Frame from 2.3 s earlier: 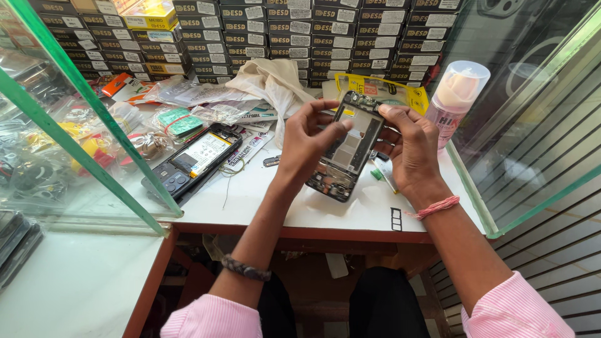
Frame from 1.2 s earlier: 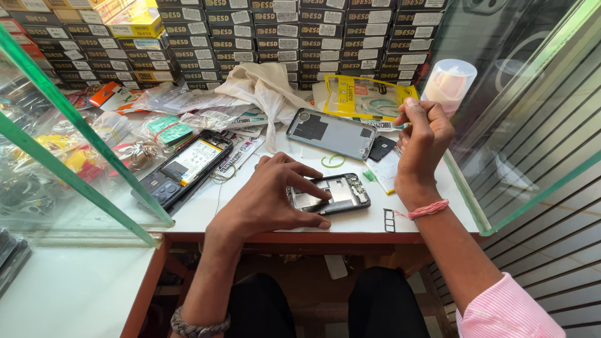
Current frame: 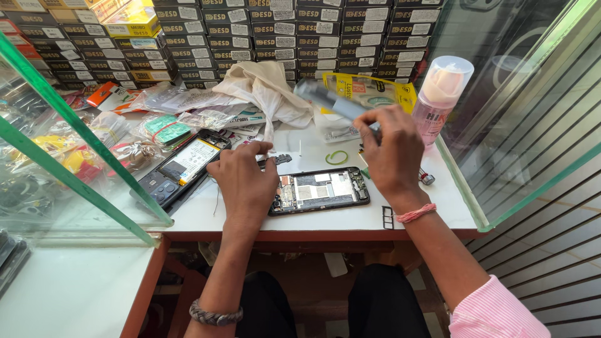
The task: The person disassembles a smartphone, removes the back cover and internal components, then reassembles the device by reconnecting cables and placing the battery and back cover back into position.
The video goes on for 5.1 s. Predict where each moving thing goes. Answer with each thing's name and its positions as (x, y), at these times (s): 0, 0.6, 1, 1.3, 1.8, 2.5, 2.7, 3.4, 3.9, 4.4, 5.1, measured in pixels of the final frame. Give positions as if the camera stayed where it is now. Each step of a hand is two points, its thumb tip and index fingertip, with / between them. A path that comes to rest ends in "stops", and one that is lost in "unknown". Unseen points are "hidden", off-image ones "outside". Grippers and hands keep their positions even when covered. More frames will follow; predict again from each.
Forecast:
grey-blue phone back cover: (336, 104) (329, 125) (328, 128) stops
small black speaker module: (278, 160) (266, 161) (273, 160) (300, 157) (328, 122) (347, 152) (353, 161) (354, 160) (354, 160) (345, 182) (345, 185)
left hand: (271, 159)/(269, 148) (279, 161)/(267, 157) (281, 159)/(275, 149) (304, 163)/(305, 154) (296, 157)/(294, 143) (301, 163)/(300, 156) (302, 165)/(301, 159) (303, 169)/(302, 165) (303, 170)/(303, 166) (304, 171)/(304, 167) (329, 196)/(316, 171)
right hand: (356, 123)/(363, 120) (348, 140)/(352, 135) (344, 140)/(348, 132) (316, 159)/(313, 142) (345, 129)/(347, 125) (372, 160)/(376, 154) (380, 164)/(383, 158) (382, 164)/(385, 156) (379, 170)/(381, 163) (366, 195)/(366, 190) (365, 178)/(370, 174)

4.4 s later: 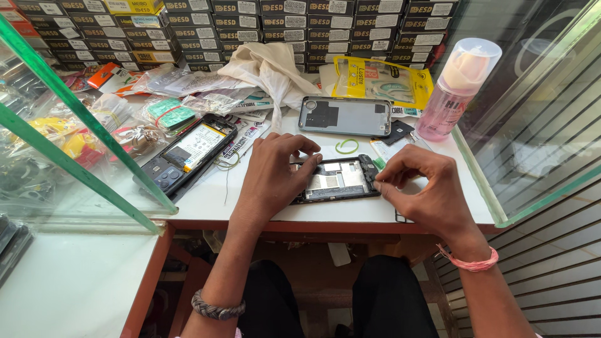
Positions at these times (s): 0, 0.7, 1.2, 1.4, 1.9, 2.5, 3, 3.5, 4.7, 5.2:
small black speaker module: (369, 171) (371, 173) (367, 164) (379, 165) (381, 163) (370, 171) (367, 174) (364, 169) hidden (405, 168)
left hand: (316, 159)/(316, 154) (342, 186)/(328, 158) (343, 205)/(337, 166) (339, 198)/(336, 163) (340, 199)/(336, 165) (339, 199)/(336, 166) (339, 199)/(336, 166) (339, 198)/(336, 166) (325, 161)/(317, 163) (336, 188)/(331, 168)
right hand: (380, 185)/(381, 180) (380, 167)/(386, 163) (378, 172)/(376, 154) (386, 165)/(381, 151) (393, 167)/(384, 154) (376, 175)/(372, 160) (372, 179)/(369, 163) (374, 180)/(374, 157) (399, 153)/(406, 129) (376, 111)/(387, 103)

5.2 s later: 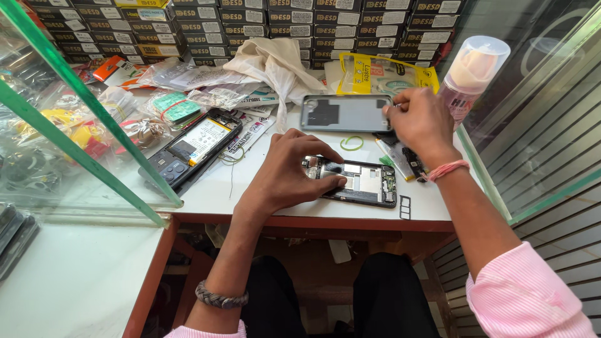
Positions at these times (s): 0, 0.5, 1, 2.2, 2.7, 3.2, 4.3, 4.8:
opened black phone chassis: (349, 181) (341, 175) (339, 175) (334, 177) stops
grey-blue phone back cover: (347, 114) (339, 69) (342, 109) stops
black motherboard cover plate: (388, 138) (388, 138) (391, 130) (353, 154) (298, 117) (339, 163) (302, 168) (298, 171)
left hand: (344, 185)/(339, 165) (320, 154)/(323, 148) (318, 154)/(321, 149) (326, 166)/(336, 149) (284, 129)/(283, 121) (323, 161)/(330, 149) (274, 132)/(288, 120) (280, 136)/(291, 121)
right hand: (384, 109)/(395, 102) (390, 75)/(391, 73) (382, 143)/(405, 126) (373, 145)/(371, 142) (390, 137)/(384, 133) (346, 191)/(347, 132) (306, 190)/(313, 153) (301, 195)/(309, 154)

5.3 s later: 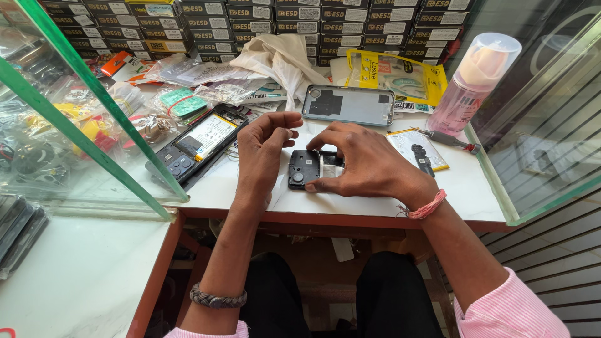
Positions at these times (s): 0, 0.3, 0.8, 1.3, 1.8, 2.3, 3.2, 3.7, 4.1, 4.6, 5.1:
opened black phone chassis: (333, 171) (333, 171) (343, 170) (348, 167) (349, 166) (354, 156) (353, 147) (350, 151) (355, 146) stops
black motherboard cover plate: (303, 168) (304, 169) (305, 169) (307, 167) (309, 167) (309, 158) (306, 154) (303, 158) (310, 151) stops
left hand: (286, 132)/(298, 118) (287, 130)/(299, 116) (296, 136)/(300, 125) (308, 167)/(307, 152) (309, 157)/(300, 134) (315, 142)/(304, 131) (308, 139)/(310, 131) (311, 140)/(312, 132) (318, 148)/(311, 118) (315, 146)/(311, 111) (312, 142)/(312, 112)
right hand: (308, 195)/(315, 150) (311, 193)/(320, 146) (346, 199)/(357, 151) (346, 197)/(357, 152) (346, 196)/(358, 153) (347, 194)/(363, 139) (403, 140)/(396, 139) (397, 147)/(394, 144) (401, 142)/(398, 139) stops

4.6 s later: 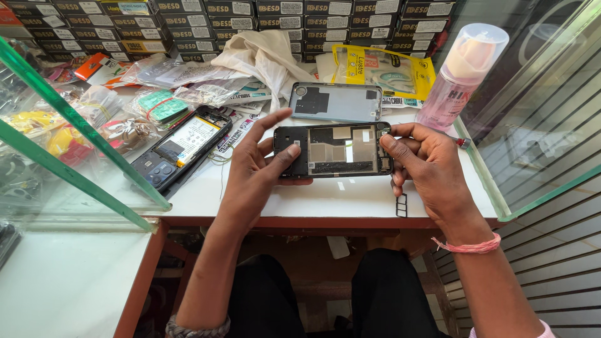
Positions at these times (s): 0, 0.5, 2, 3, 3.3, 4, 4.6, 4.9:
opened black phone chassis: (332, 150) (333, 150) (331, 149) (334, 169) stops
black motherboard cover plate: (291, 152) (292, 151) (288, 149) (294, 164) stops
left hand: (296, 148)/(291, 111) (293, 144)/(292, 112) (296, 155)/(286, 117) (304, 170)/(297, 139) (303, 173)/(297, 131) (295, 162)/(288, 126) (288, 158)/(284, 126) (287, 157)/(285, 126)
right hand: (385, 143)/(382, 140) (386, 141)/(382, 139) (355, 177)/(377, 121) (346, 202)/(363, 149) (343, 200)/(359, 150) (415, 137)/(419, 124) (399, 155)/(421, 138) (407, 152)/(411, 143)

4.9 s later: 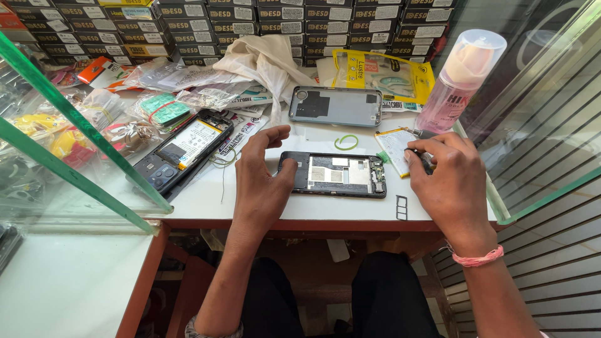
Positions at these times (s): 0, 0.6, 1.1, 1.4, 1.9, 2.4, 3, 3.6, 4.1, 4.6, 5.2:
grey-blue phone back cover: (335, 106) (334, 107) (334, 83) (329, 104) (322, 106) (327, 118) stops
small black speaker module: (423, 160) hidden hidden hidden hidden hidden (409, 153) (441, 148) hidden hidden hidden
left hand: (289, 161)/(287, 130) (288, 161)/(287, 131) (298, 156)/(278, 110) (306, 150)/(288, 110) (293, 150)/(269, 114) (282, 147)/(269, 118) (278, 144)/(269, 119) (277, 144)/(271, 119) (277, 143)/(271, 121) (278, 144)/(274, 124) (278, 145)/(275, 126)
right hand: (408, 156)/(412, 147) (369, 127)/(366, 113) (382, 99)/(383, 90) (373, 113)/(373, 104) (368, 113)/(363, 101) (367, 127)/(360, 117) (411, 135)/(419, 130) (442, 155)/(450, 133) (394, 164)/(421, 144) (390, 167)/(420, 148) (392, 167)/(413, 144)

